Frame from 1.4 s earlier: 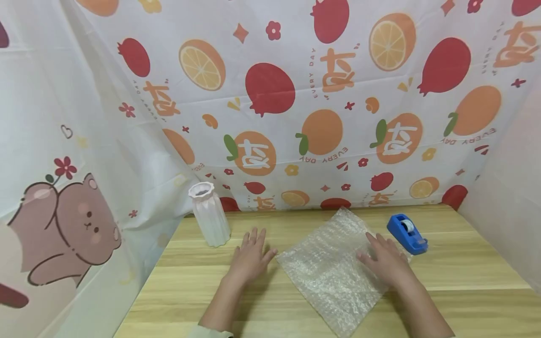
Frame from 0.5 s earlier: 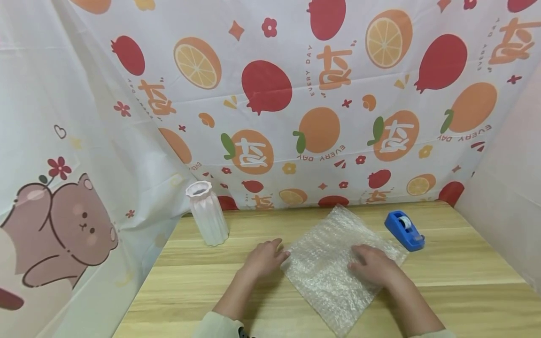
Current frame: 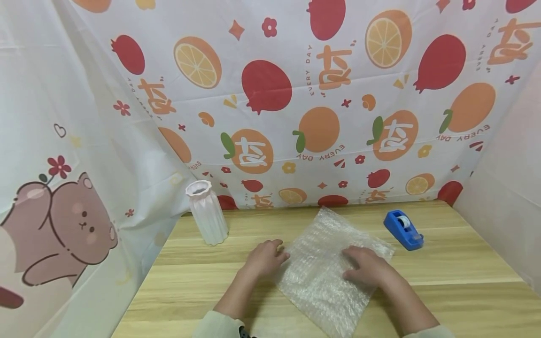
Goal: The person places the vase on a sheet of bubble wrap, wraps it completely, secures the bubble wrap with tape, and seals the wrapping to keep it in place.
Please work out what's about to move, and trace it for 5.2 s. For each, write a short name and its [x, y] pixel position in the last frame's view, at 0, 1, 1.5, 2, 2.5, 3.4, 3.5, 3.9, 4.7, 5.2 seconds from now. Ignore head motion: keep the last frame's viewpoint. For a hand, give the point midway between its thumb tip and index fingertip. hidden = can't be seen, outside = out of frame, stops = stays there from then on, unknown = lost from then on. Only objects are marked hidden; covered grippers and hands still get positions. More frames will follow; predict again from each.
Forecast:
clear bubble wrap sheet: [331, 267] [320, 273] [318, 275] [315, 272] [308, 267] [306, 267] [306, 265] stops
left hand: [272, 250] [268, 256] [267, 265] [259, 263] [252, 261] [247, 263] [248, 262] [250, 259] [253, 251] [284, 270]
right hand: [330, 265] [320, 272] [318, 273] [322, 264] [330, 255] [325, 253] [325, 252] [324, 249] [320, 246] [293, 268]

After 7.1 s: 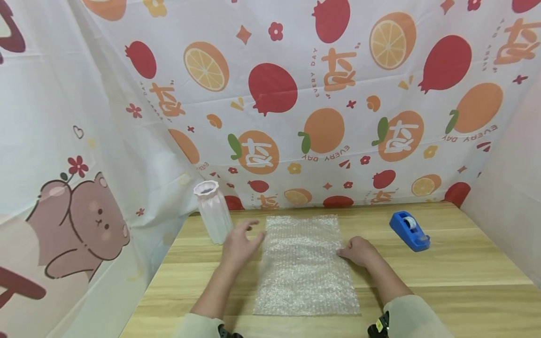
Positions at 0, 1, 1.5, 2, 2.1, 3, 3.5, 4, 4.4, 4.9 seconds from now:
white ribbed vase: [215, 214] [217, 215] [216, 216] [215, 216] [213, 217] [217, 218] [232, 222] [253, 227] [266, 230] [280, 234]
left hand: [248, 228] [192, 188] [197, 189] [195, 190] [192, 191] [175, 204] [189, 212] [210, 215] [223, 215] [237, 215]
right hand: [331, 256] [330, 255] [330, 255] [329, 254] [329, 254] [330, 254] [331, 252] [333, 247] [330, 240] [309, 227]

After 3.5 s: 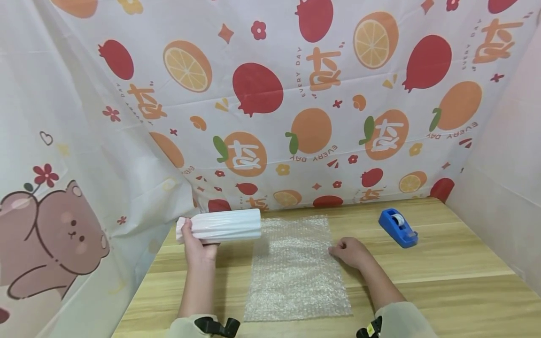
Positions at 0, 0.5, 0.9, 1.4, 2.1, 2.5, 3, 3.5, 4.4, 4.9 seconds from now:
white ribbed vase: [221, 226] [242, 231] [255, 233] [270, 237] [280, 241] [282, 240] [285, 239] [292, 238] [298, 255] [296, 264]
left hand: [175, 217] [197, 220] [211, 220] [225, 220] [235, 221] [229, 221] [226, 221] [235, 220] [251, 253] [251, 262]
right hand: [321, 253] [324, 247] [321, 241] [299, 229] [293, 233] [295, 233] [300, 231] [309, 229] [310, 242] [308, 254]

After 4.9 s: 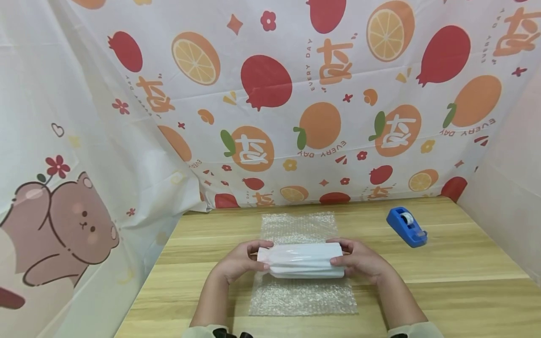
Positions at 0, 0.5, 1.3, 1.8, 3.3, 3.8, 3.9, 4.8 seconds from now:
left hand: [257, 257] [258, 264] [258, 267] [259, 268] [277, 258] [293, 266] [293, 265] unknown
right hand: [314, 251] [314, 258] [315, 262] [315, 265] [314, 266] [315, 265] [314, 265] [310, 266]

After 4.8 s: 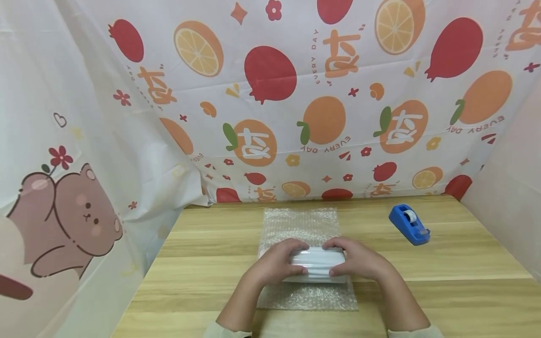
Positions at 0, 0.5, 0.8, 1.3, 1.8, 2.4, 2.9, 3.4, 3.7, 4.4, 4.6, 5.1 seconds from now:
right hand: [311, 262] [307, 258] [295, 289] [302, 315] [305, 314] [308, 302] [310, 289] [310, 282] [310, 277] [311, 274] [311, 269] [310, 265]

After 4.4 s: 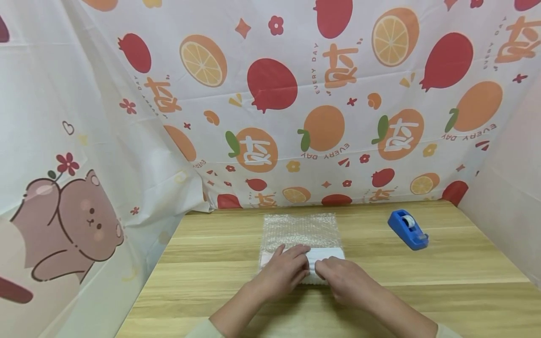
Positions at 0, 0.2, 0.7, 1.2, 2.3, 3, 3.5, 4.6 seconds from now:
left hand: [293, 274] [293, 273] [293, 269] [294, 261] [294, 254] [296, 250] [295, 247] [294, 245]
right hand: [313, 278] [312, 273] [311, 268] [310, 264] [307, 255] [306, 249] [306, 247] [295, 243]

